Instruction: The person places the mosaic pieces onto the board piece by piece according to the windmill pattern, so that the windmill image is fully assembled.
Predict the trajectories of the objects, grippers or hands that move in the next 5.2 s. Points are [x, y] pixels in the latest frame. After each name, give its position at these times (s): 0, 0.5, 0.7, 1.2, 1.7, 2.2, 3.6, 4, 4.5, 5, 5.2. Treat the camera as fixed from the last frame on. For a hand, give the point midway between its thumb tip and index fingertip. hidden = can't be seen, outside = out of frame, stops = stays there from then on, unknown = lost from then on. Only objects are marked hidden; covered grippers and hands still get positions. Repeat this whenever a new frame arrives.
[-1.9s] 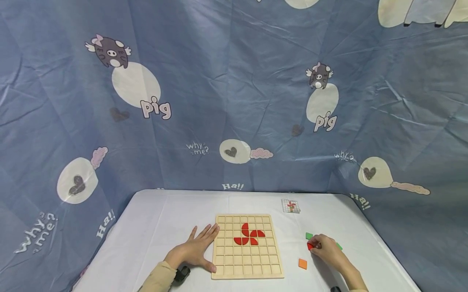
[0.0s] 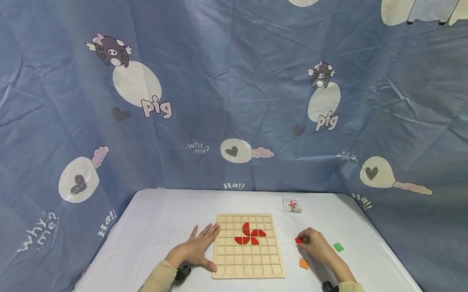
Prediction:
red quarter-circle mosaic piece: [298, 241] [290, 240] [283, 241] [264, 247] [256, 250] stops
right hand: [292, 242] [284, 241] [276, 241] [257, 248] [249, 251] [249, 250] [287, 235] [304, 236] stops

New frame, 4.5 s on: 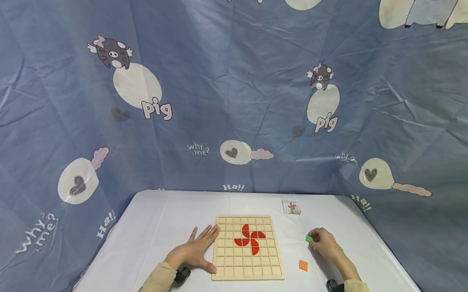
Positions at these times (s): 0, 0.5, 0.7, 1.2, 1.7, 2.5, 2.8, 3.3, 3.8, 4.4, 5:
green square mosaic piece: [309, 238] [309, 238] [308, 238] [288, 236] [260, 241] [248, 250] stops
right hand: [305, 240] [306, 241] [304, 240] [283, 237] [256, 242] [243, 250] stops

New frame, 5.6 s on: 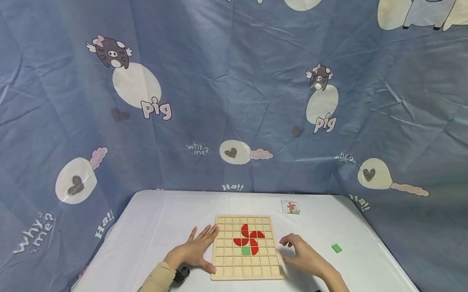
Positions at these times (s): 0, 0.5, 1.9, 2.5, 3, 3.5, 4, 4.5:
orange square mosaic piece: [303, 265] [303, 265] [298, 259] [270, 250] [250, 256] [247, 260] stops
right hand: [276, 251] [290, 264] [291, 259] [265, 252] [245, 257] [242, 261] stops

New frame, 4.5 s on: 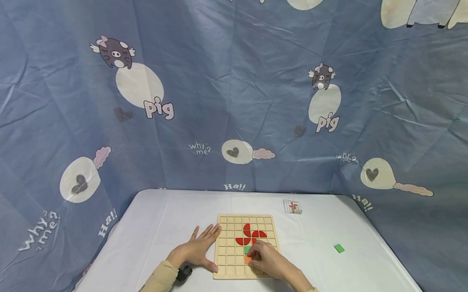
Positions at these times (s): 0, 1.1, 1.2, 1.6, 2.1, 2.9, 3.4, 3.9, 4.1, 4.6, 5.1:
green square mosaic piece: [339, 248] hidden hidden [339, 248] [338, 248] [337, 248] [302, 245] [267, 252] [258, 257] [249, 270] [249, 270]
right hand: [243, 260] [310, 243] [317, 243] [330, 245] [335, 251] [333, 251] [297, 247] [264, 253] [254, 259] [244, 272] [244, 270]

